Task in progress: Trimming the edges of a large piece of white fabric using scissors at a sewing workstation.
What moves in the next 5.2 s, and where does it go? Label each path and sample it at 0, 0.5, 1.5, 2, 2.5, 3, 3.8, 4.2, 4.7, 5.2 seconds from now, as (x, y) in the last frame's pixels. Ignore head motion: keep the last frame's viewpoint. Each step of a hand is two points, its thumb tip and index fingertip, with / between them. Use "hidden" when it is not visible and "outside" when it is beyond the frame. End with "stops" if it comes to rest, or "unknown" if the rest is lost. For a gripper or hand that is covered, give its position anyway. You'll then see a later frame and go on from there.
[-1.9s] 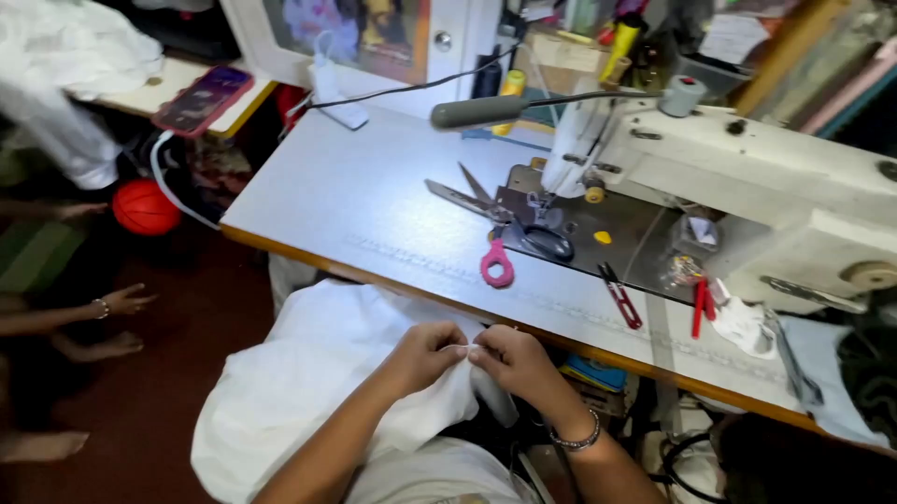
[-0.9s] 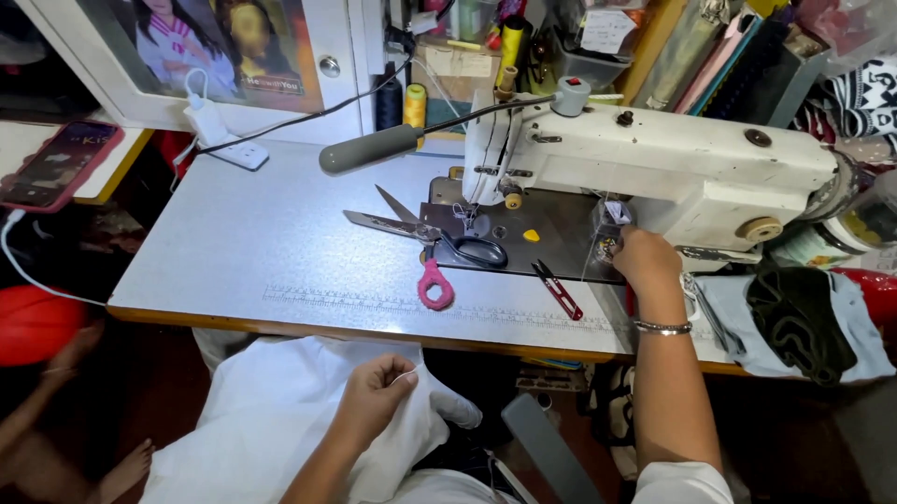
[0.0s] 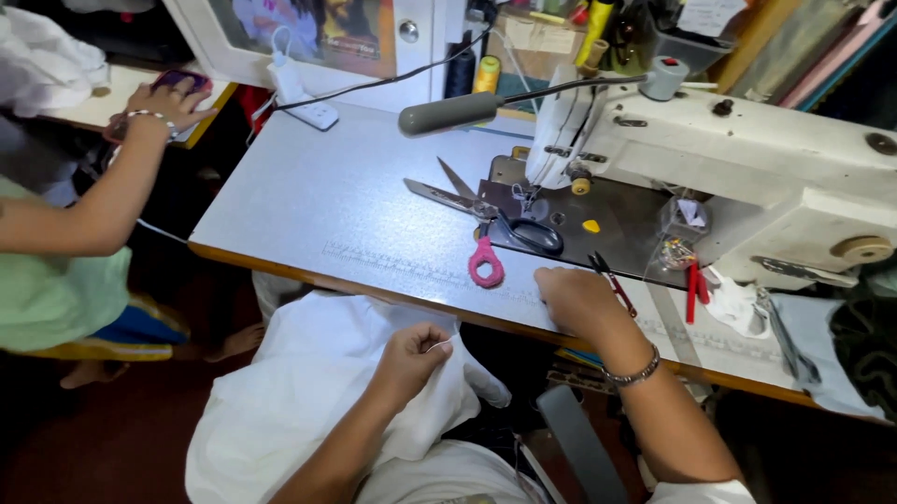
large white fabric: (315, 385) (317, 385) (316, 385) (315, 380) (315, 378) (314, 383) (330, 379) (369, 403) (362, 392) (329, 403)
orange-headed sewing pin: hidden (548, 281) hidden hidden (458, 345) hidden hidden hidden hidden hidden
left hand: (448, 346)/(450, 344) (446, 345)/(449, 340) (440, 341)/(445, 340) (448, 344)/(450, 346) (446, 351)/(452, 352) (448, 354)/(452, 354) (425, 387)/(430, 367) (286, 398)/(286, 381) (248, 380)/(257, 382) (208, 423)/(210, 422)
right hand: (551, 295)/(547, 295) (558, 292)/(557, 286) (527, 314)/(529, 323) (469, 364)/(483, 375) (459, 361)/(471, 371) (463, 361)/(475, 375) (520, 372)/(524, 366) (546, 375)/(544, 376) (527, 326)/(524, 328) (478, 381)/(459, 352)

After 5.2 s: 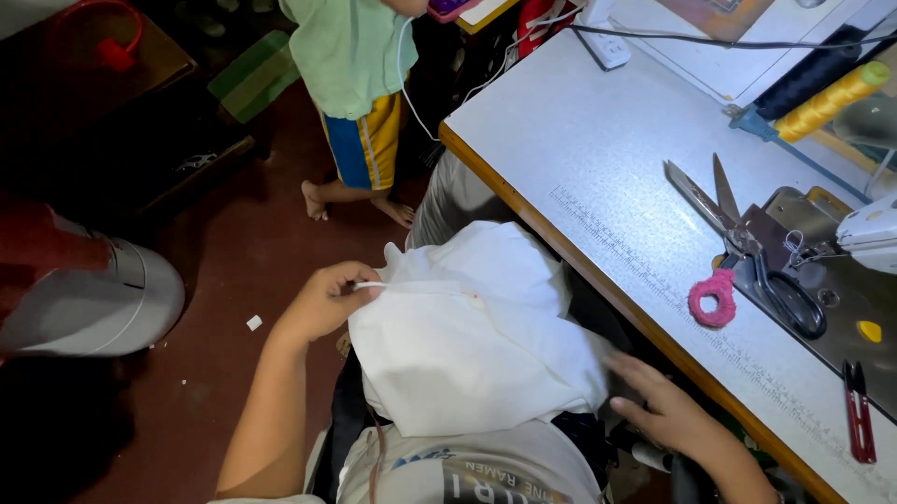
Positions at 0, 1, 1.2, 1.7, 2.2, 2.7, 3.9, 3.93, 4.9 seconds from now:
left hand: (379, 289)/(381, 289) (443, 283)/(446, 281) (441, 282)/(446, 283) (437, 273)/(442, 273) (435, 263)/(441, 265) (425, 259)/(423, 264) (471, 281)/(472, 270) (472, 282)/(472, 271) (404, 305)/(409, 303)
right hand: (612, 401)/(602, 360) (468, 300)/(473, 299) (474, 304)/(482, 304) (509, 321)/(512, 323) (495, 333)/(502, 333) (490, 330)/(494, 328) (493, 331)/(494, 325) (493, 331)/(494, 326) (484, 352)/(485, 355)

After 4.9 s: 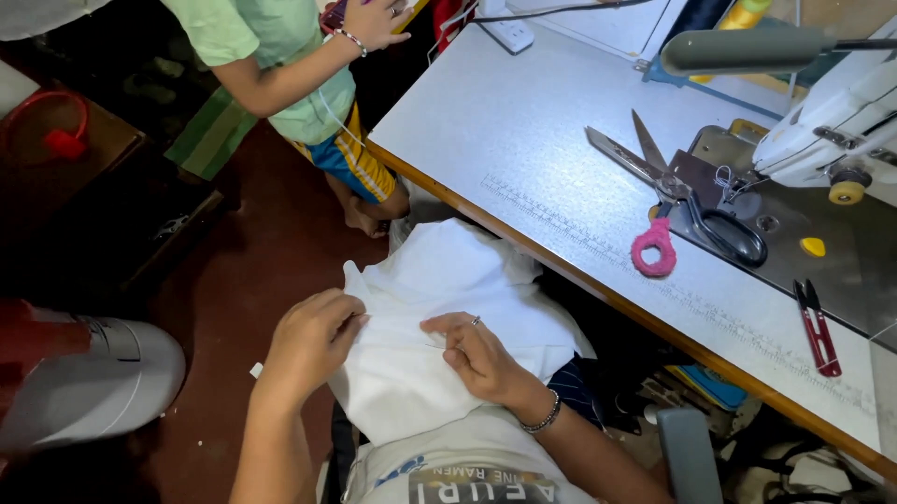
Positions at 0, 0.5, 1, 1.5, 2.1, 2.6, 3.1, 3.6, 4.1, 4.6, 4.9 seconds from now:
large white fabric: (442, 325) (419, 337) (419, 337) (427, 339) (398, 353) (393, 344) (428, 337) (438, 329) (463, 338) (469, 334) (469, 330)
orange-headed sewing pin: hidden hidden hidden hidden hidden (510, 347) (574, 338) (610, 334) (671, 328) (687, 329) (680, 337)
left hand: (359, 321)/(364, 318) (363, 324)/(369, 319) (378, 330)/(385, 328) (416, 323)/(417, 319) (231, 386)/(232, 386) (160, 318)/(149, 315) (265, 240)/(269, 239) (314, 205)/(319, 204) (327, 268)/(336, 256) (369, 269)/(377, 255) (354, 245)/(354, 244)
right hand: (448, 350)/(452, 352) (417, 325)/(427, 327) (411, 334)/(425, 336) (426, 338)/(430, 335) (477, 350)/(480, 339) (531, 352)/(527, 346) (587, 342)/(590, 336) (627, 329)/(625, 330) (688, 315)/(691, 312) (702, 315)/(707, 315) (698, 324)/(702, 320)

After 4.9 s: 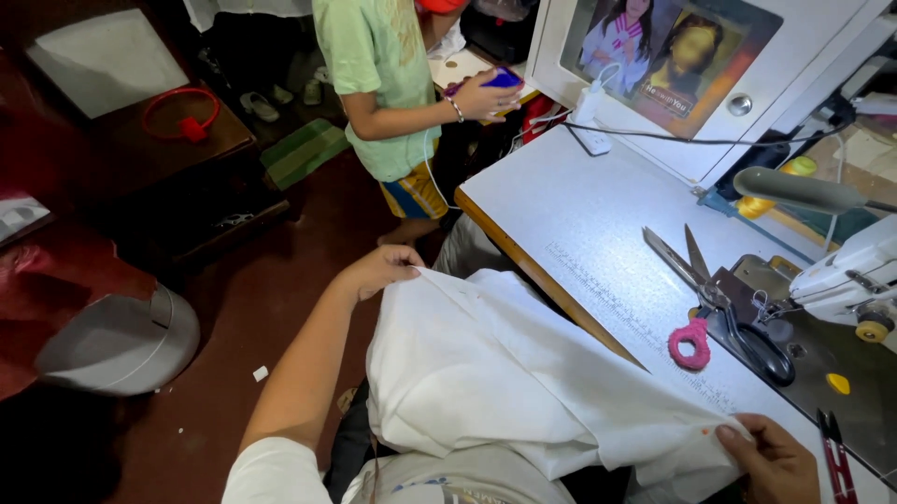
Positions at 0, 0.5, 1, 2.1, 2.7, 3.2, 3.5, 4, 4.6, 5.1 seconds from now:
large white fabric: (505, 375) (480, 344) (482, 338) (479, 344) (476, 333) (464, 332) stops
large scissors with pink and black handles: (711, 295) (711, 295) (711, 295) (711, 295) (711, 295) (711, 295) (711, 295) (703, 295) (699, 321) (715, 378)
orange-headed sewing pin: (705, 431) (642, 419) (637, 407) (609, 413) (581, 397) hidden hidden hidden hidden hidden
left hand: (422, 273)/(422, 271) (397, 162)/(388, 168) (416, 156)/(404, 162) (397, 174)/(398, 176) (396, 214)/(378, 199) (579, 422)/(582, 408) (584, 403)/(564, 419) (572, 400)/(564, 422) (570, 410)/(558, 412) (574, 405)/(571, 407)
right hand: (722, 428)/(725, 426) (662, 422)/(666, 416) (655, 410)/(662, 404) (621, 414)/(618, 410) (600, 400)/(594, 402) (584, 403)/(585, 406) (588, 426)/(592, 388) (707, 337)/(720, 338) (705, 387)/(723, 384) (717, 424)/(738, 447)

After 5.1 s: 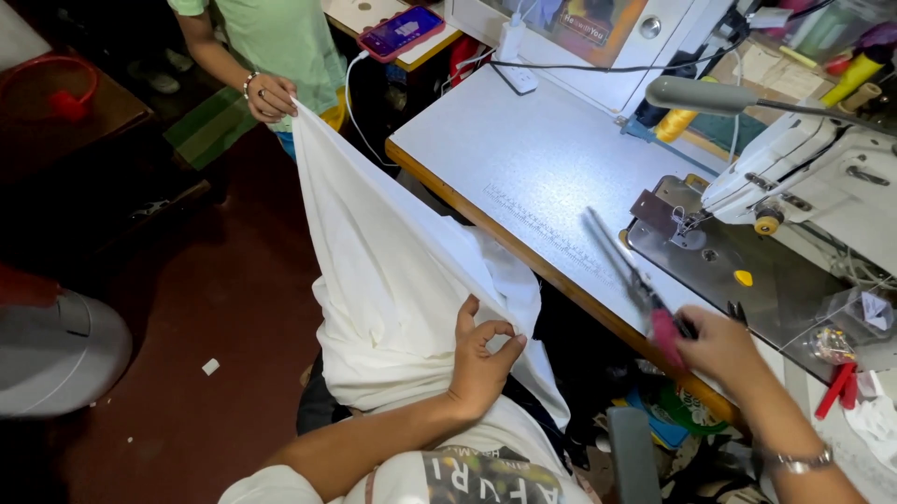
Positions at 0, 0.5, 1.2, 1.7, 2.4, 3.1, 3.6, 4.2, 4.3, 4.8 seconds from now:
large white fabric: (406, 283) (406, 282) (405, 281) (407, 279) (400, 284) (397, 287) (393, 287) (392, 283) (393, 283) (385, 284)
large scissors with pink and black handles: (642, 291) (605, 420) (609, 414) (606, 397) (578, 385) (573, 384) (563, 368) (544, 342) (543, 341) (542, 321)
left hand: (520, 337)/(518, 339) (520, 334)/(524, 333) (521, 335)/(525, 337) (521, 339)/(524, 340) (515, 340)/(520, 341) (515, 343)/(517, 347) (514, 344)/(518, 348) (517, 350)/(521, 355) stops
right hand: (646, 332)/(665, 349) (630, 486)/(633, 484) (627, 471)/(630, 466) (637, 458)/(628, 443) (596, 436)/(605, 431) (582, 436)/(595, 434) (573, 410)/(595, 412) (558, 385)/(581, 387) (558, 385)/(585, 384) (557, 362)/(583, 369)

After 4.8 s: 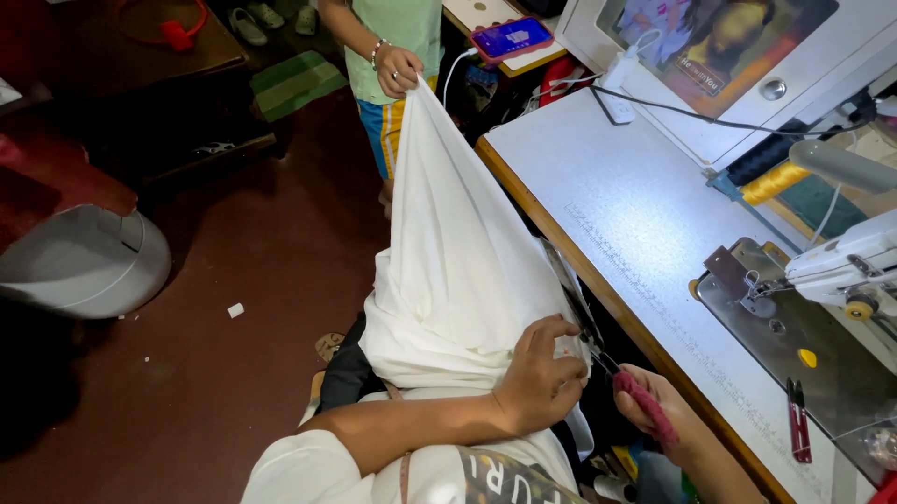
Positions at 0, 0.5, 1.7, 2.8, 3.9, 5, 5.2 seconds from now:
large white fabric: (460, 273) (458, 273) (456, 276) (472, 260) (466, 228) stops
large scissors with pink and black handles: (597, 347) (596, 341) (586, 287) (604, 260) (613, 244) (608, 239) (608, 238)
left hand: (577, 374)/(579, 379) (578, 378)/(580, 382) (585, 392)/(585, 397) (598, 353)/(605, 354) (581, 224)/(544, 180) (586, 231)/(547, 173) (587, 231)/(549, 175)
right hand: (607, 391)/(631, 404) (601, 385)/(628, 396) (587, 334)/(624, 340) (622, 296)/(648, 303) (636, 279)/(653, 287) (636, 279)/(651, 280) (634, 276)/(655, 278)

